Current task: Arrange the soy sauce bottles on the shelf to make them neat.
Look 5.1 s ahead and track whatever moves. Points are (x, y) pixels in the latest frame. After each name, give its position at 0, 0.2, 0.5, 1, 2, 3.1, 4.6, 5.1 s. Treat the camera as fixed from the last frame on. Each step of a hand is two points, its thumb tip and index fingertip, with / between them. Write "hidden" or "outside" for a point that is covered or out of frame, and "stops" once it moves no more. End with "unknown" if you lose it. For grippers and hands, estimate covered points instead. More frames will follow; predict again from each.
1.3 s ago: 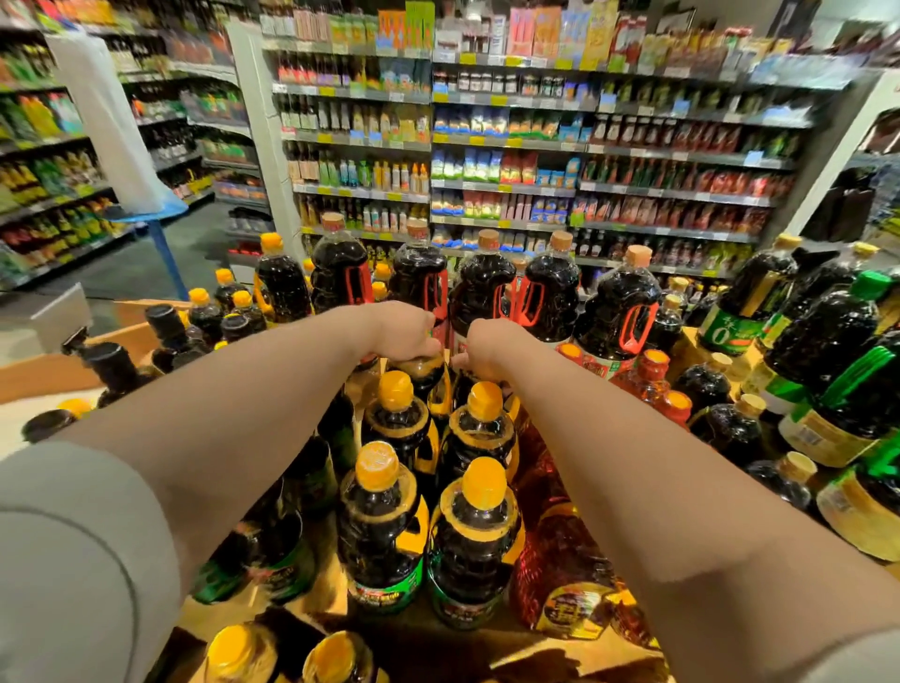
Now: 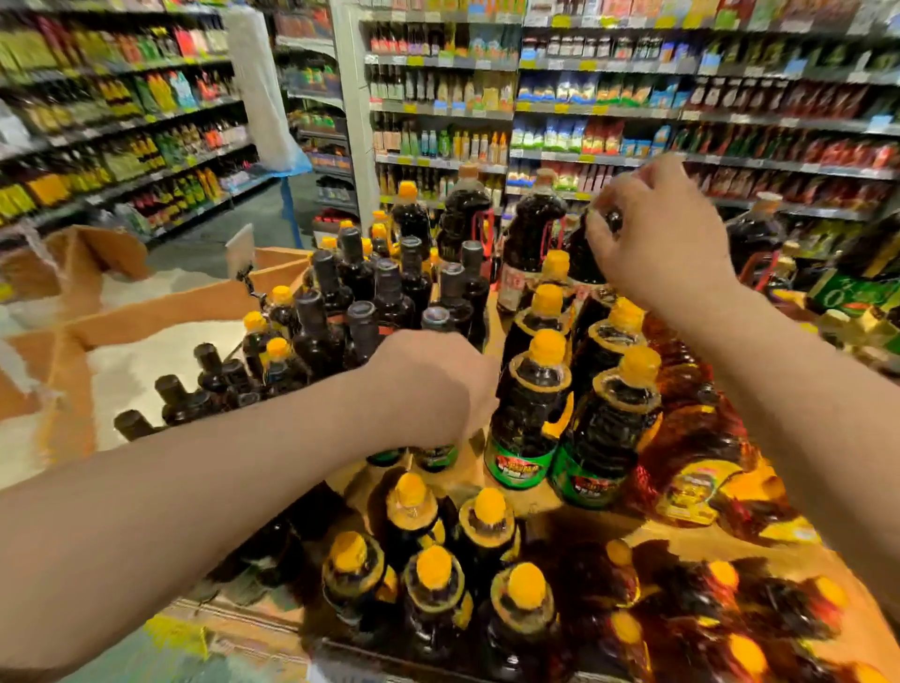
yellow-capped soy sauce jug: (435, 608) (435, 608) (435, 608) (433, 598) (430, 601) (465, 598) hidden hidden
yellow-capped soy sauce jug: (520, 627) (520, 627) (520, 627) (515, 647) (502, 652) (521, 609) hidden hidden
left hand: (496, 382)/(467, 378) (465, 460)/(438, 447) (454, 544)/(415, 526) (462, 598)/(401, 592) (465, 600)/(415, 570) (729, 644)/(713, 612) outside outside
right hand: (593, 209)/(611, 195) (583, 285)/(587, 285) (533, 480)/(547, 480) (489, 589)/(525, 582) (497, 575)/(527, 584) (863, 663)/outside outside outside

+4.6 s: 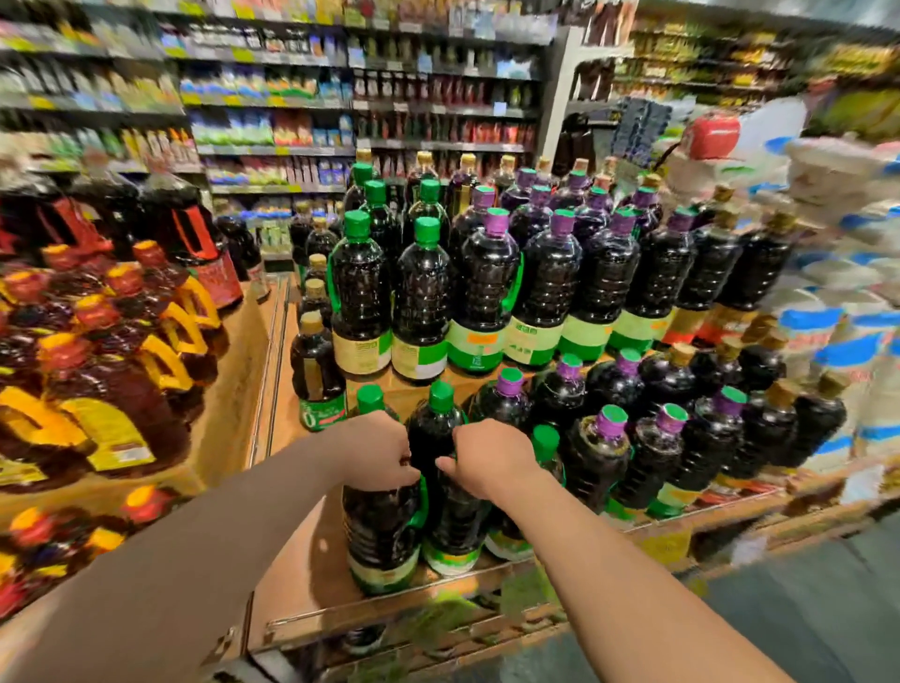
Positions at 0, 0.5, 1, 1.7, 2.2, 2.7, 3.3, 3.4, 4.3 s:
large soy sauce bottle with green handle: (382, 528) (382, 513) (389, 506) hidden hidden hidden hidden hidden hidden
green-capped soy sauce bottle: (457, 518) (454, 503) (466, 495) hidden hidden hidden hidden hidden hidden
purple-capped soy sauce bottle: (593, 462) (593, 462) (593, 462) (550, 484) hidden hidden hidden hidden hidden
purple-capped soy sauce bottle: (647, 462) (647, 462) (647, 462) (590, 474) (613, 472) (613, 472) hidden hidden hidden
purple-capped soy sauce bottle: hidden hidden hidden (673, 462) (675, 456) (680, 454) (726, 468) hidden hidden
purple-capped soy sauce bottle: (700, 451) (700, 451) (700, 451) (700, 451) (688, 454) (684, 458) (685, 466) stops
left hand: (421, 464)/(379, 464) (418, 462)/(379, 462) (444, 421)/(399, 430) (558, 446)/(540, 451) (706, 435)/(652, 424) (688, 430)/(665, 415) (812, 397)/(758, 377) (819, 407)/(755, 387) (788, 404)/(735, 398)
right hand: (435, 455)/(465, 447) (444, 444)/(465, 448) (465, 430)/(478, 431) (605, 414)/(624, 414) (716, 379)/(735, 401) (709, 400)/(734, 404) (813, 369)/(803, 359) (821, 371)/(838, 372) (809, 383)/(823, 376)

